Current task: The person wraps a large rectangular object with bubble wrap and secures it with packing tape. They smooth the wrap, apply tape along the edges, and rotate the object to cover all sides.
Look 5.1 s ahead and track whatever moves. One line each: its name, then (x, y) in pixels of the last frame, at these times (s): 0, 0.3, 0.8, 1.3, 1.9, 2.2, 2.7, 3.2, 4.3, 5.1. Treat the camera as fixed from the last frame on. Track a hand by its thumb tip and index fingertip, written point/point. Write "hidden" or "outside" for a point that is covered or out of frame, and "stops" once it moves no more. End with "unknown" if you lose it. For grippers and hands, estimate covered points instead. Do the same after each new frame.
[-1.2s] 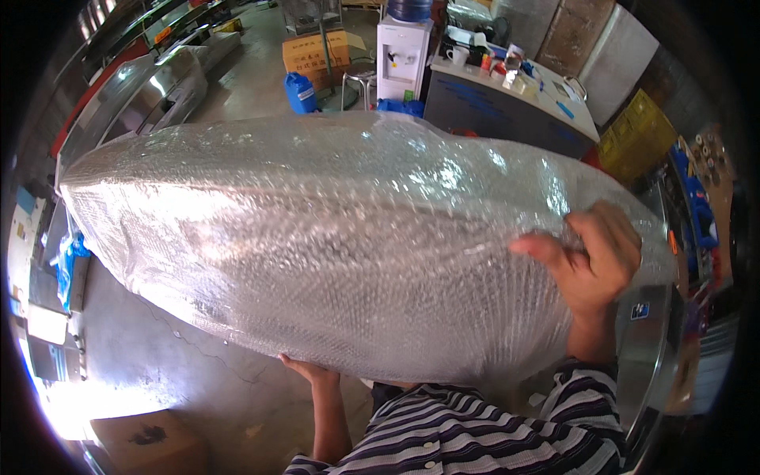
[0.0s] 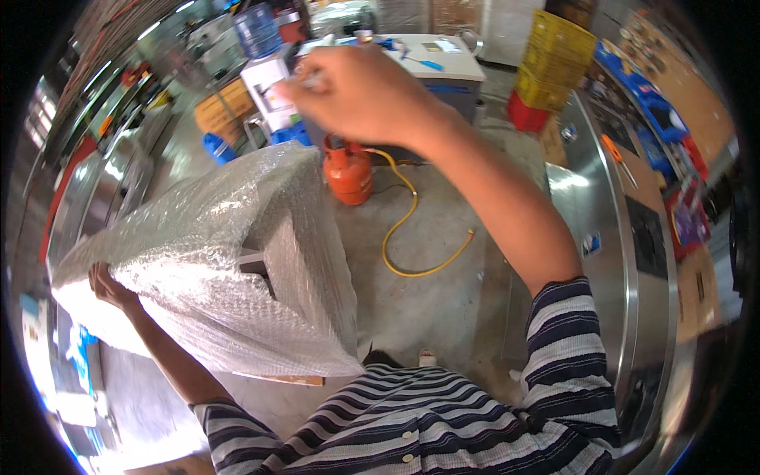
large bubble-wrapped rectangular object: (226, 267) (221, 277) (206, 296) (180, 262) (154, 262) (128, 264) (132, 290) (173, 350) (193, 341) (137, 284)
red packing tape dispenser: (338, 65) (338, 65) (338, 65) (338, 65) (338, 65) (338, 65) (353, 70) (330, 85) (211, 240) (187, 233)
left hand: (102, 268)/(103, 263) (97, 317)/(96, 308) (115, 376)/(106, 369) (112, 340)/(116, 369) (118, 343)/(116, 360) (121, 293)/(117, 313) (110, 311)/(108, 341) (140, 407)/(151, 445) (152, 407)/(171, 443) (141, 375)/(159, 400)
right hand: (271, 111)/(302, 101) (276, 129)/(288, 140) (212, 230)/(203, 223) (232, 229)/(222, 227) (244, 221)/(220, 229) (264, 162)/(265, 168) (347, 78)/(354, 82) (330, 94)/(336, 97) (214, 222)/(209, 230) (137, 247)/(147, 251)

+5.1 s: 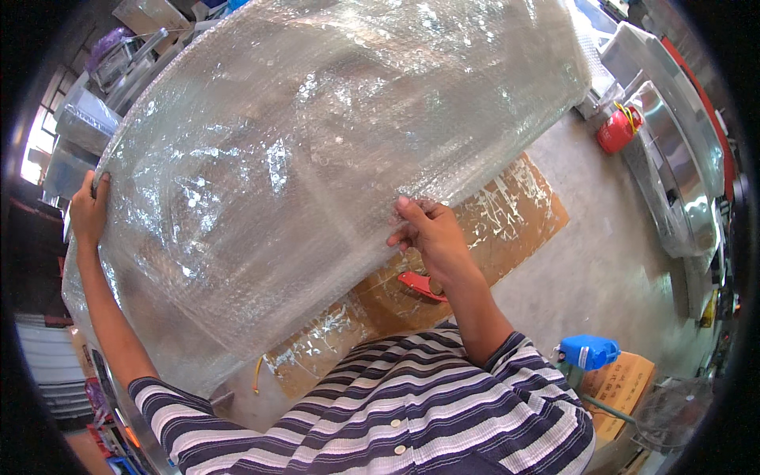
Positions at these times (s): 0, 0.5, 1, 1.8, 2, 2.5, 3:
large bubble-wrapped rectangular object: (315, 160) (314, 159) (318, 170) (305, 168) (310, 169) (301, 166) (299, 159)
right hand: (408, 199)/(396, 212) (425, 218)/(410, 227) (449, 222)/(413, 214) (410, 203)/(406, 206) (403, 198)/(403, 206) (401, 193)/(406, 197) (418, 183)/(407, 180)

